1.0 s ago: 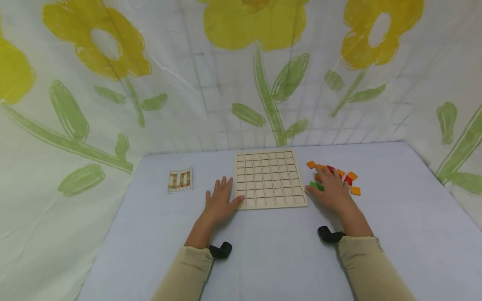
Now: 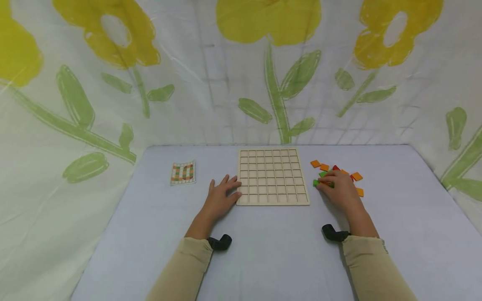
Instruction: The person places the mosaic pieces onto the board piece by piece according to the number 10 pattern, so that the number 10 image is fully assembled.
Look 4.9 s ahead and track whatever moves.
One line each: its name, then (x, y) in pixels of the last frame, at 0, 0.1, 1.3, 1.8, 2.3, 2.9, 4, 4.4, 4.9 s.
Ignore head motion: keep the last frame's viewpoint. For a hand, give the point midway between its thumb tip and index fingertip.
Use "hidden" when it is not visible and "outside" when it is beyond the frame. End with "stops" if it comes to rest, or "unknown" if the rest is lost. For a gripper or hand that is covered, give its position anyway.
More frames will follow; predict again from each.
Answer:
orange square tile: hidden hidden (305, 177) (286, 168) (277, 162) stops
green square tile: (316, 182) (316, 182) (316, 182) (316, 182) hidden hidden (316, 184) (312, 180) (293, 167)
right hand: (316, 182) (317, 182) (299, 178) (282, 166) (272, 163) (274, 162) (314, 187) (311, 181) (292, 168)

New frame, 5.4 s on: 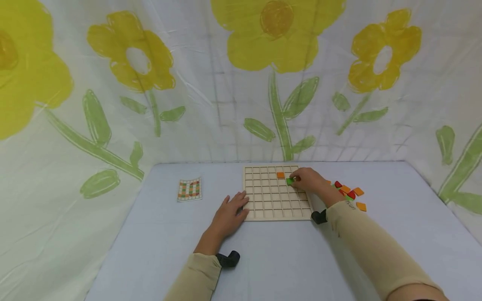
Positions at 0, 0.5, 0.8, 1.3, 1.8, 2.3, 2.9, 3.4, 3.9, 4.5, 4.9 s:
red quarter-circle tile: (337, 184) (337, 184) (337, 183) (337, 183) (333, 175) (315, 165) (293, 170) (288, 174) stops
right hand: (287, 181) (288, 181) (306, 174) (333, 181) (329, 179) (309, 167) (288, 167) (284, 172) (283, 174) (287, 173) (314, 173)

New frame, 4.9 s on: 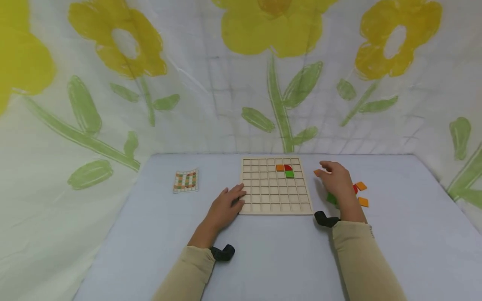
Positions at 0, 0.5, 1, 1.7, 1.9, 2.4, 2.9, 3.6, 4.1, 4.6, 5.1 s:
orange square tile: hidden (316, 176) (313, 176) (292, 183) stops
green square tile: (327, 185) (327, 185) (327, 185) (327, 185) (327, 185) (327, 185) (327, 185) (326, 185) (320, 184) (312, 180) (292, 190)
right hand: (316, 167) (310, 177) (311, 175) (290, 181) (290, 182) (290, 181) (320, 174) (323, 185) (315, 184) (308, 183) (289, 191)

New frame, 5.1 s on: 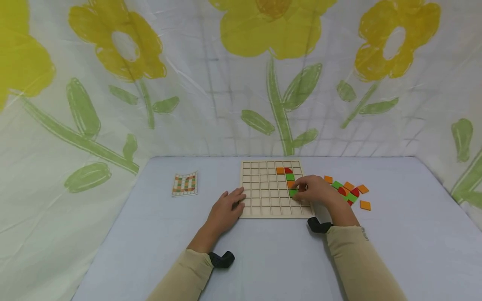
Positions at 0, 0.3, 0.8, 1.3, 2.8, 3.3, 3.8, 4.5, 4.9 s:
red quarter-circle tile: (342, 191) (342, 191) (342, 191) (342, 191) (322, 184) (302, 196) (295, 201) stops
right hand: (290, 193) (291, 192) (320, 179) (340, 186) (316, 186) (299, 197) (295, 200) (294, 195) (312, 183)

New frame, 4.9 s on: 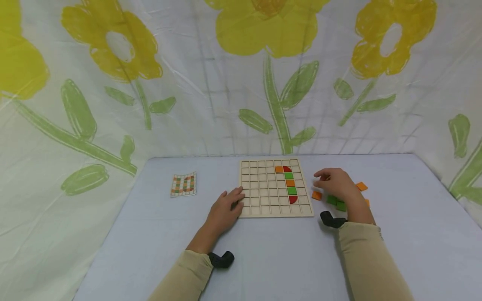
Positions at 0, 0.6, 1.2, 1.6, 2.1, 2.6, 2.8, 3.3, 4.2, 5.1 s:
orange square tile: (317, 196) (316, 196) (314, 189) (305, 189) (289, 192) (285, 198) stops
right hand: (311, 181) (313, 197) (312, 190) (301, 190) (287, 192) (283, 197) (282, 198) (281, 198) (319, 172) (327, 182)

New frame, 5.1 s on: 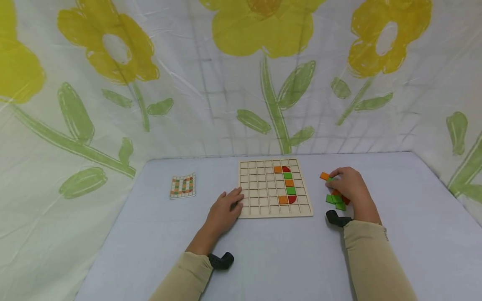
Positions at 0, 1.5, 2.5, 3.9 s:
green square tile: (331, 181) (330, 178) (284, 183) (272, 192)
right hand: (325, 182) (324, 177) (281, 183) (306, 179)

